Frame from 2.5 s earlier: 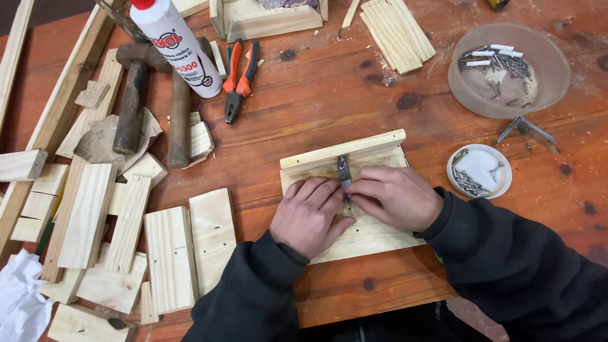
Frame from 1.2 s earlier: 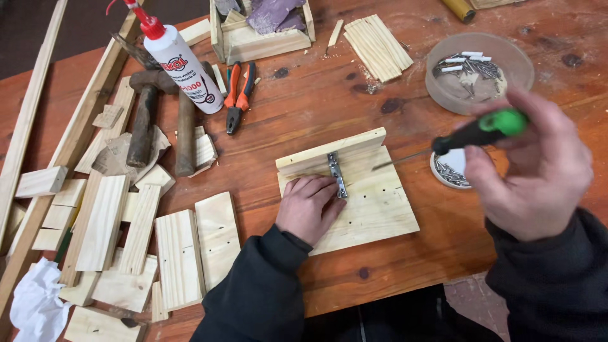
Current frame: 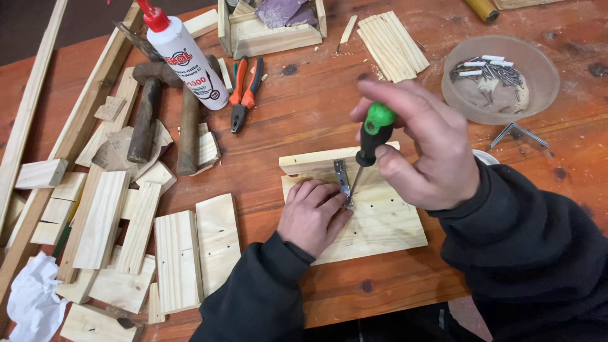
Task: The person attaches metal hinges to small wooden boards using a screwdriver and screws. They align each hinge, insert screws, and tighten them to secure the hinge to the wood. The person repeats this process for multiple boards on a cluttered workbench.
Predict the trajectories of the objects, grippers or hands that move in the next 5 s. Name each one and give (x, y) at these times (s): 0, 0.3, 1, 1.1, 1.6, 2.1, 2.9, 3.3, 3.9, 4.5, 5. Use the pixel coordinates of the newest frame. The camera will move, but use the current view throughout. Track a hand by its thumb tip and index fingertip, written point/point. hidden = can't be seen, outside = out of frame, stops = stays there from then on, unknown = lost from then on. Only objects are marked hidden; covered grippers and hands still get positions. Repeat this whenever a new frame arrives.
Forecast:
green and black screwdriver: (367, 155) (370, 153) (366, 152) (363, 152) (339, 165) (335, 157) (335, 164) (347, 154) (317, 163) (510, 221) (452, 208)
L-shaped wooden assembly with bracket: (352, 201) (352, 202) (353, 202) (353, 203) (353, 204) (352, 203) (351, 202) (351, 202) (349, 216) (355, 205) (350, 187)
left hand: (350, 209)/(345, 197) (350, 208)/(346, 199) (351, 211)/(346, 198) (351, 210)/(346, 199) (350, 211)/(345, 199) (350, 211)/(346, 198) (346, 212)/(341, 197) (348, 212)/(341, 197) (345, 211)/(341, 196) (410, 265)/(402, 225) (401, 238)/(398, 208)
right hand: (381, 140)/(366, 87) (382, 138)/(370, 85) (381, 140)/(366, 85) (376, 146)/(392, 89) (344, 165)/(326, 121) (328, 148)/(318, 117) (333, 161)/(319, 126) (341, 142)/(332, 106) (307, 169)/(296, 146) (524, 250)/(590, 262) (457, 233)/(479, 230)

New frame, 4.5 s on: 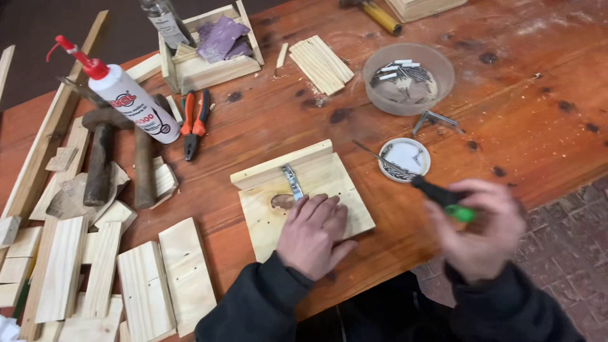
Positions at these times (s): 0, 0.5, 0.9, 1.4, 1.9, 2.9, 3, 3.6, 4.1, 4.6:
green and black screwdriver: (421, 183) (389, 187) (383, 181) stops
L-shaped wooden assembly with bracket: (302, 199) (299, 186) (294, 180) (293, 177) (279, 153) (278, 146) stops
small wooden board with holes: (187, 273) (187, 273) (187, 273) (187, 273) (187, 273) (239, 253) (265, 250) (325, 225) (346, 212) (346, 212)
left hand: (357, 242)/(345, 209) (351, 223)/(343, 197) (345, 217)/(337, 191) (301, 240)/(285, 218) (263, 209)/(262, 198) (281, 286)/(251, 273) (316, 285)/(285, 263) (358, 270)/(349, 246) (439, 223)/(409, 201) (457, 163)/(419, 129)
right hand: (431, 203)/(473, 199) (393, 206)/(410, 200) (389, 211)/(403, 201) (355, 213)/(354, 211) (340, 195)/(334, 188) (278, 276)/(263, 261) (303, 271)/(291, 253) (361, 262)/(349, 237) (463, 148)/(468, 136) (457, 139)/(461, 122)

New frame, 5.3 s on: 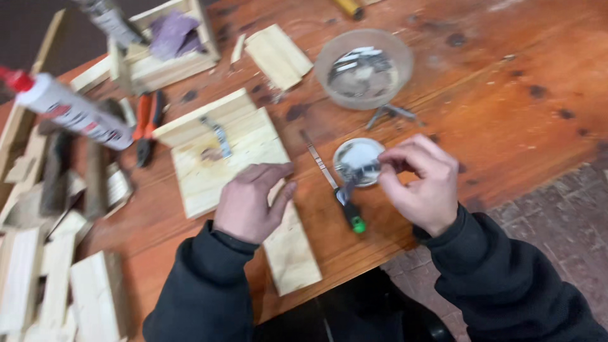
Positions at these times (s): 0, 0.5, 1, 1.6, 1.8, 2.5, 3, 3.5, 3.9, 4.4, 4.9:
small wooden board with holes: (289, 242) (289, 242) (273, 236) (275, 235) stops
metal angle bracket: (359, 174) (285, 231) (291, 231) (290, 231) (290, 231) (290, 231) (291, 230) (291, 231) (283, 229) (278, 234) (279, 232)
left hand: (292, 184)/(292, 168) (274, 252)/(266, 226) (268, 249)/(262, 229) (268, 249)/(261, 230) (268, 247)/(262, 229) (269, 247)/(262, 233) (265, 242)/(263, 233) (266, 243)/(265, 233) (274, 237)/(269, 223) (246, 208)/(265, 208) (247, 211)/(264, 212)
right hand: (387, 160)/(379, 156) (294, 212)/(282, 211) (292, 231)/(283, 219) (291, 228)/(283, 217) (291, 226)/(282, 217) (298, 228)/(290, 215) (297, 228)/(289, 213) (298, 228)/(289, 214) (334, 205)/(330, 192) (359, 168)/(348, 163) (352, 173)/(347, 172)

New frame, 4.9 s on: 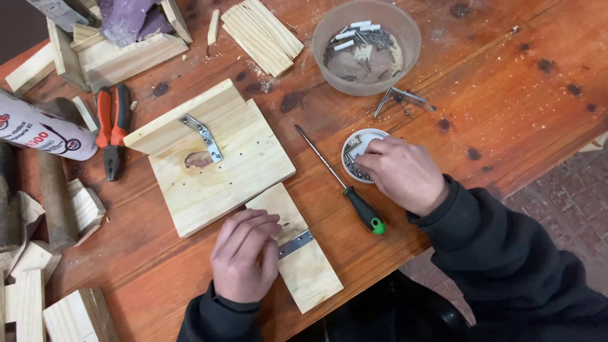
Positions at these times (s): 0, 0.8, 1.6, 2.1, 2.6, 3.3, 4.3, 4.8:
small wooden board with holes: (295, 248) (295, 248) (290, 248) (297, 244) (299, 243) (300, 242) (300, 218) (286, 231)
metal angle bracket: (294, 244) (286, 243) (289, 244) (301, 238) (305, 235) (300, 238) (312, 228) (304, 240)
small metal screw: hidden (291, 260) (293, 239) (289, 244) (289, 246) (297, 240) (305, 227) (298, 236)
left hand: (260, 229)/(280, 229) (286, 266)/(282, 245) (282, 247)/(270, 246) (287, 250)/(278, 253) (290, 250)/(281, 250) (292, 251)/(281, 249) (302, 242)/(272, 222) (291, 242)/(284, 218)
right hand: (364, 168)/(358, 168) (299, 261)/(291, 249) (294, 240)/(291, 212) (297, 242)/(271, 204) (299, 243)/(271, 218) (304, 248)/(283, 214) (325, 249)/(332, 196) (309, 260)/(311, 216)

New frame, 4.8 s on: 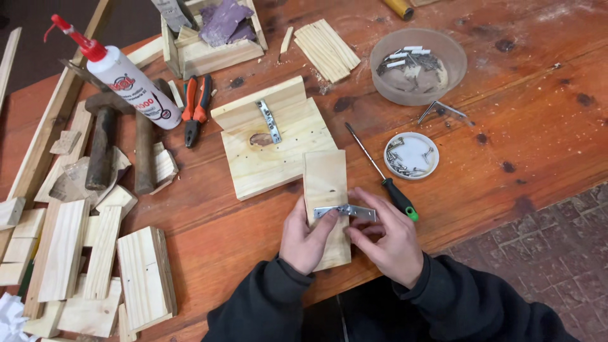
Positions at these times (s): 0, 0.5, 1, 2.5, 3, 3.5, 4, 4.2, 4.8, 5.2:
green and black screwdriver: (385, 180) (385, 180) (381, 207) (372, 202) (374, 204) (376, 204) (376, 212) (369, 207) (359, 209) (380, 222)
small wooden board with holes: (327, 209) (301, 187) (268, 180) (261, 178) (264, 179) (265, 179) (266, 178) (266, 179) (267, 178) (271, 179)
metal angle bracket: (346, 211) (319, 195) (287, 194) (282, 193) (284, 194) (287, 194) (288, 195) (288, 197) (287, 201) (290, 204)
left hand: (334, 211)/(330, 192) (304, 194)/(300, 181) (268, 194)/(267, 175) (264, 190)/(258, 166) (266, 192)/(263, 170) (266, 196)/(265, 168) (268, 198)/(268, 169) (267, 199)/(265, 168) (268, 199)/(266, 167) (274, 197)/(272, 168)
right hand: (348, 229)/(355, 189) (384, 200)/(392, 177) (388, 213)/(384, 201) (372, 213)/(375, 201) (378, 214)/(378, 202) (378, 212)/(383, 203) (375, 228)/(381, 206) (376, 216)/(371, 207) (395, 227)/(360, 211) (374, 242)/(360, 210)

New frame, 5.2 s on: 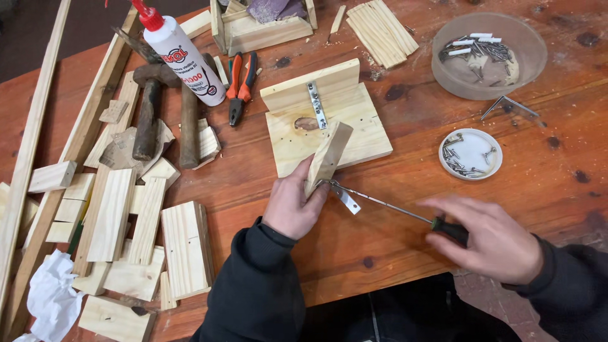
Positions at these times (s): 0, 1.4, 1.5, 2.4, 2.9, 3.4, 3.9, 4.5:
green and black screwdriver: (430, 222) (423, 213) (423, 213) (423, 223) (424, 235) (414, 224) (424, 226) (446, 188)
left hand: (326, 185)/(325, 155) (322, 185)/(325, 154) (323, 185)/(326, 154) (323, 186)/(331, 162) (328, 186)/(336, 159) (326, 187)/(334, 165) (329, 187)/(337, 166) (317, 186)/(325, 168)
right hand: (428, 243)/(415, 208) (433, 228)/(422, 208) (434, 226)/(422, 212) (430, 235)/(414, 220) (433, 230)/(409, 224) (432, 246)/(417, 221) (435, 234)/(414, 222) (449, 203)/(447, 182)

